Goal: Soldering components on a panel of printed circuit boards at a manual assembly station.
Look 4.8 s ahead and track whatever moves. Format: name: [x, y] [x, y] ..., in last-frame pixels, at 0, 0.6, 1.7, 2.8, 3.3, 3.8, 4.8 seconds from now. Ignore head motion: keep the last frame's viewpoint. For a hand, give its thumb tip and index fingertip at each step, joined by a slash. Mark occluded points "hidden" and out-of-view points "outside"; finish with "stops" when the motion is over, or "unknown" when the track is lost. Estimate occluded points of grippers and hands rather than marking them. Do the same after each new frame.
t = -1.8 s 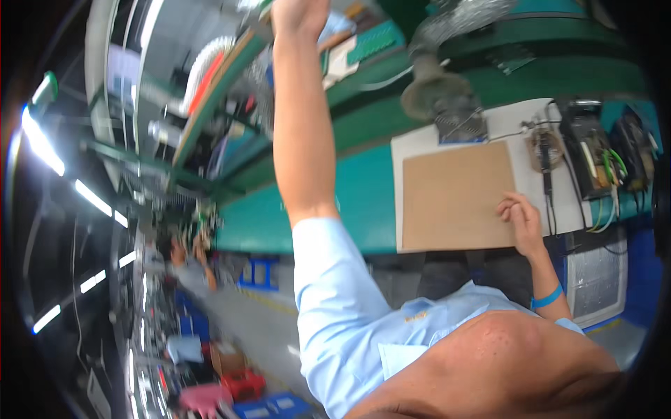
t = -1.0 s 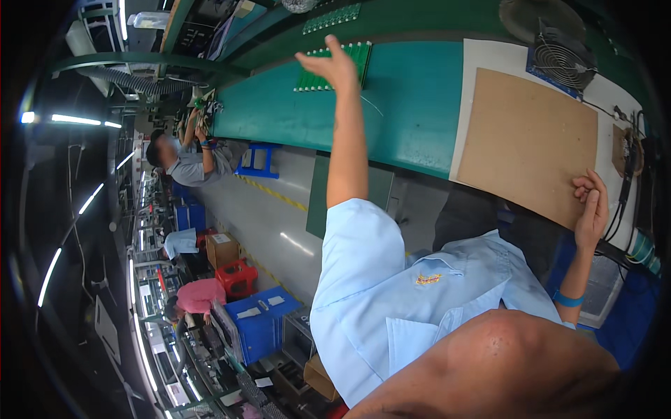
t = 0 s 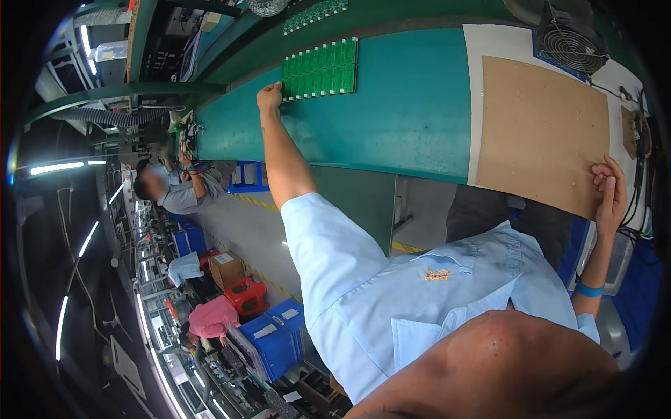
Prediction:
green circuit board panel: [319, 70] [319, 70] [315, 68] [499, 112] [516, 126] [512, 125] [512, 121]
thin solder wire: hidden hidden hidden [278, 82] [279, 100] hidden hidden
left hand: [278, 84]/[278, 87] [279, 78]/[277, 83] [265, 79]/[270, 80] [390, 58]/[402, 59] [416, 60]/[427, 65] [426, 62]/[435, 65] [422, 88]/[430, 89]
right hand: [608, 176]/[602, 157] [606, 174]/[600, 156] [597, 173]/[595, 155] [557, 165]/[550, 137] [557, 174]/[554, 149] [565, 175]/[561, 148] [581, 176]/[573, 156]

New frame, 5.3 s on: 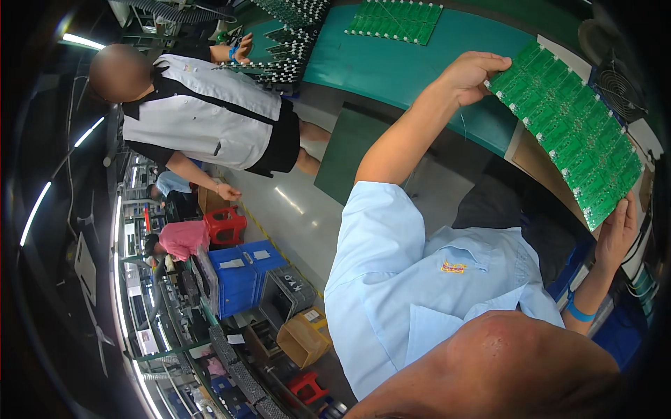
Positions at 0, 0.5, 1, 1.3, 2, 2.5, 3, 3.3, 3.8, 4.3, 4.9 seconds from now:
green circuit board panel: [571, 128] [571, 124] [570, 114] [570, 114] [570, 112] [569, 113] stops
left hand: [506, 62]/[509, 67] [504, 62]/[508, 68] [502, 62]/[506, 66] [502, 64]/[504, 67] [498, 63]/[500, 66] [495, 66]/[498, 66] [493, 70]/[503, 63] [493, 73]/[505, 66] [493, 78]/[505, 71] [492, 81]/[503, 75] [490, 83]/[502, 76]
right hand: [621, 203]/[616, 185] [627, 198]/[620, 179] [637, 191]/[628, 173] [640, 191]/[632, 175] [643, 189]/[633, 174] [642, 189]/[634, 173] [639, 187]/[631, 172] [638, 185]/[630, 172] [637, 184]/[629, 172] [638, 182]/[630, 167] [642, 180]/[634, 164]

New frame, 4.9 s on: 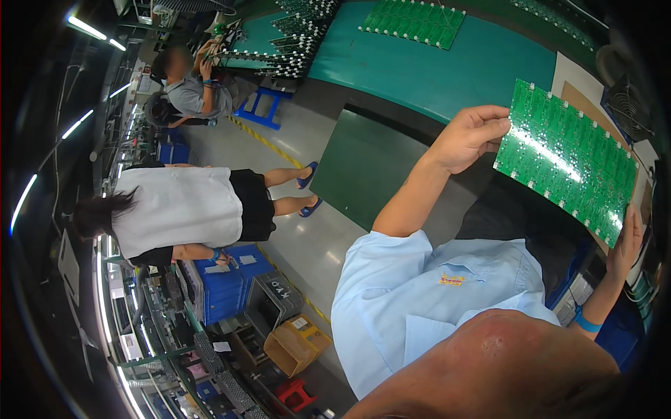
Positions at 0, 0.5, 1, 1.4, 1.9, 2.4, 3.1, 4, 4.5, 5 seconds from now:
green circuit board panel: [567, 157] [568, 164] [563, 161] [560, 161] [560, 169] [561, 171] [572, 170] [575, 167] [571, 176] [526, 170]
thin solder wire: hidden [461, 8] [449, 6] [457, 2] hidden hidden [427, 15] [424, 20] [438, 15] outside
left hand: [505, 125]/[516, 117] [502, 130]/[516, 120] [501, 134]/[515, 122] [492, 127]/[510, 120] [511, 152]/[526, 146] [518, 155]/[531, 148] [510, 115]/[523, 119] [506, 106]/[523, 108] [503, 112]/[520, 113] [462, 125]/[483, 124]
right hand: [629, 213]/[623, 197] [627, 202]/[619, 189] [620, 180]/[610, 172] [616, 171]/[603, 168] [616, 191]/[609, 178] [622, 194]/[615, 182] [624, 211]/[617, 197] [623, 214]/[613, 205] [615, 219]/[606, 213] [595, 246]/[604, 231]

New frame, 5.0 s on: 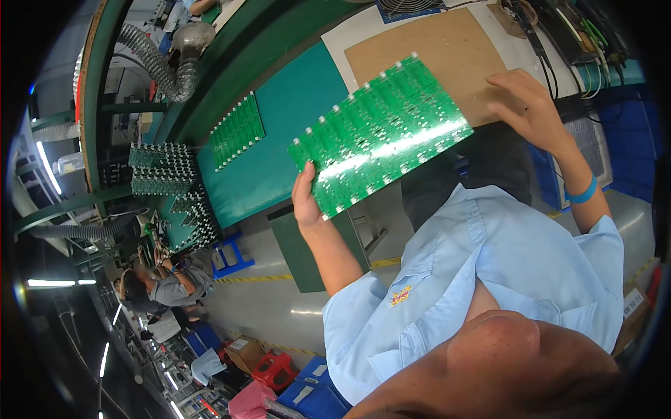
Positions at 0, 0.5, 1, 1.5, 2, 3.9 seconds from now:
green circuit board panel: [380, 136] [352, 178] [344, 185] [368, 143] [388, 118] [366, 132]
brown cardboard sheet: [435, 63] [428, 77] [438, 58] [489, 29] [489, 39] [420, 101]
thin solder wire: [195, 137] [187, 135] [198, 132] [210, 130] [225, 127] hidden
left hand: [302, 171]/[315, 152] [287, 220]/[294, 201] [290, 232]/[294, 216] [323, 174]/[336, 157] [341, 140]/[358, 126] [311, 130]/[372, 103]
right hand: [491, 106]/[485, 83] [490, 119]/[475, 82] [513, 88]/[488, 63] [537, 82]/[524, 55] [518, 86]/[508, 63] [481, 117]/[464, 96]

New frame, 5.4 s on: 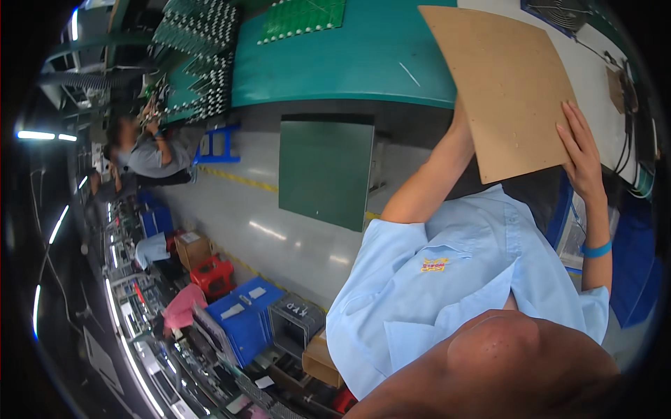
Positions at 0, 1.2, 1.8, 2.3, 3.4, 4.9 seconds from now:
green circuit board panel: hidden [557, 7] [527, 27] [543, 83] [530, 70] [534, 72]
brown cardboard sheet: [508, 89] [602, 73] [557, 76] [543, 112] [528, 90] [536, 90]
black soldering iron: [626, 92] [626, 92] [626, 92] [626, 92] [626, 92] [633, 142]
thin solder wire: hidden outside outside [377, 28] hidden [425, 54]
left hand: [474, 70]/[492, 68] [519, 49]/[478, 0] [536, 103]/[512, 43] [533, 147]/[533, 100] [509, 119]/[520, 81] [497, 100]/[502, 96]
right hand: [557, 148]/[552, 123] [532, 137]/[534, 117] [531, 146]/[526, 122] [501, 175]/[521, 140] [487, 152]/[479, 159] [617, 142]/[630, 133]

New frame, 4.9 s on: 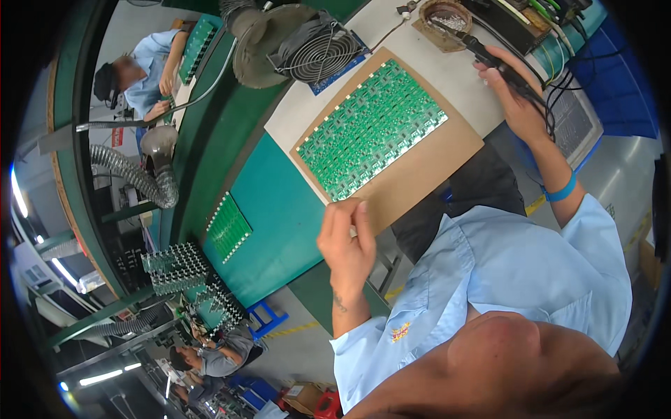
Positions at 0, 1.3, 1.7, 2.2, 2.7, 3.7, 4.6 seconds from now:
black soldering iron: [495, 65] [469, 78] [476, 82] [475, 92] [515, 15] [494, 4] [492, 9]
thin solder wire: [288, 251] [319, 204] [271, 247] [240, 258] [247, 249] stops
left hand: [362, 208]/[360, 204] [398, 147]/[398, 139] [384, 158]/[383, 150] [277, 232]/[277, 233] [279, 229]/[282, 230] [278, 224]/[281, 225] [277, 223]/[280, 225]
right hand: [489, 76]/[489, 45] [471, 121]/[462, 84] [473, 118]/[468, 86] [470, 125]/[468, 98] [513, 43]/[502, 29] [459, 1]/[465, 19] [456, 4]/[463, 24]

